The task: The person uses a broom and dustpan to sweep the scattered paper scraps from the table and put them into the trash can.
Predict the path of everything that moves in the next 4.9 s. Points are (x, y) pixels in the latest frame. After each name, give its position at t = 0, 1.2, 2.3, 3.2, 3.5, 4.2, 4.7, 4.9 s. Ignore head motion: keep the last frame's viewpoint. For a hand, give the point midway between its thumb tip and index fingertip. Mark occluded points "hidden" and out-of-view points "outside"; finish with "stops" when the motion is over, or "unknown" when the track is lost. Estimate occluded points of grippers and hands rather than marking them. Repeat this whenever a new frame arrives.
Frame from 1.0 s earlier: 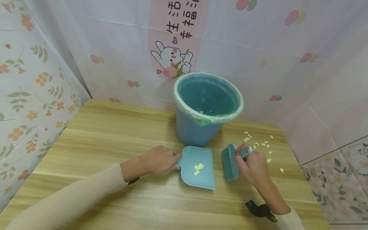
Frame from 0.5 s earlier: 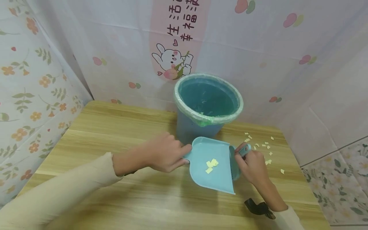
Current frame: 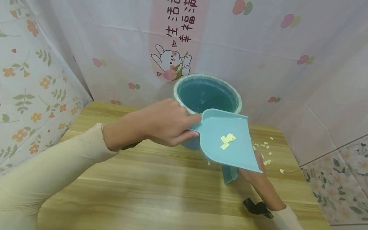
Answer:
light blue dustpan: (226, 139) (200, 85) (200, 83) (207, 121) (206, 138) (196, 167) (190, 168) (190, 168)
teal hand brush: (231, 172) (230, 163) (230, 163) (231, 164) (233, 169) (230, 164) stops
bunch of yellow paper scraps: (228, 141) (202, 102) hidden hidden hidden hidden hidden hidden
left hand: (195, 131) (182, 85) (178, 83) (181, 120) (180, 136) (175, 164) (172, 167) (173, 166)

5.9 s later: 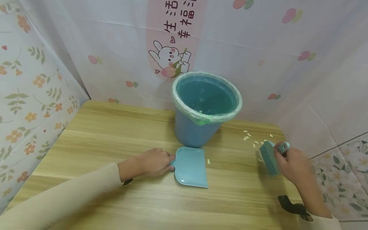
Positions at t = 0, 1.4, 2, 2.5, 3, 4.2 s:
teal hand brush: (270, 157) (247, 148) (228, 159) (219, 158) (229, 159) (226, 159)
bunch of yellow paper scraps: (259, 152) (246, 156) (228, 164) (223, 164) (224, 167) (214, 166)
right hand: (278, 149) (253, 148) (235, 162) (226, 162) (237, 162) (231, 154)

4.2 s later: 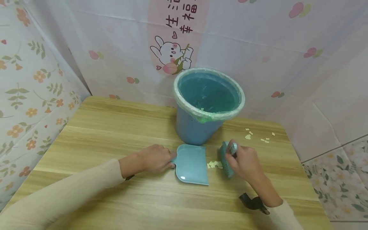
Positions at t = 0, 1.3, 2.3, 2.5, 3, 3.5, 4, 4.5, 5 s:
light blue dustpan: (191, 165) (192, 165) (191, 165) (192, 165) (193, 165) (197, 162) (212, 161) (229, 142) (218, 101)
teal hand brush: (228, 158) (216, 159) (213, 154) (227, 157) (231, 162) (231, 162) (236, 159) (233, 161) (230, 162)
bunch of yellow paper scraps: (215, 165) (209, 165) (187, 164) (187, 164) (187, 164) (192, 162) (205, 160) (221, 140) (212, 103)
left hand: (174, 164) (174, 162) (174, 162) (174, 162) (175, 163) (176, 159) (185, 155) (198, 135) (190, 101)
right hand: (232, 153) (217, 154) (223, 148) (236, 149) (239, 154) stops

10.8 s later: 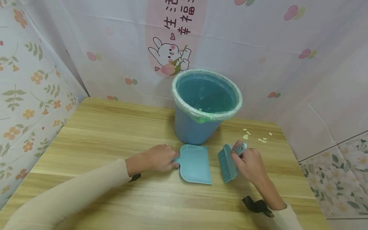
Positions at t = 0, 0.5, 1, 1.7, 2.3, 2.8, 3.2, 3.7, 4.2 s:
teal hand brush: (229, 162) (265, 142) (279, 131) (253, 129) (237, 145) (238, 152) (261, 149) (251, 156) (255, 154)
bunch of yellow paper scraps: (254, 136) (254, 136) (254, 136) (248, 134) (234, 148) (230, 161) stops
right hand: (237, 153) (272, 135) (284, 132) (259, 131) (245, 149) (249, 155) (264, 146) (255, 152) (259, 150)

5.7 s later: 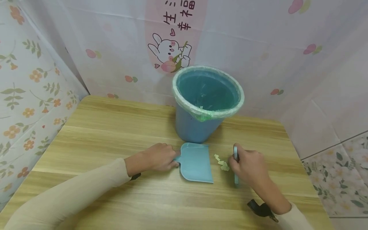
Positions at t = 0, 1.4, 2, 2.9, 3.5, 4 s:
teal hand brush: (236, 163) (221, 157) (229, 162) (211, 155) (228, 153) (230, 157)
bunch of yellow paper scraps: (223, 164) (219, 163) (219, 164) (197, 158) (194, 162) (194, 162)
right hand: (240, 158) (227, 158) (230, 154) (216, 149) (235, 146) (237, 148)

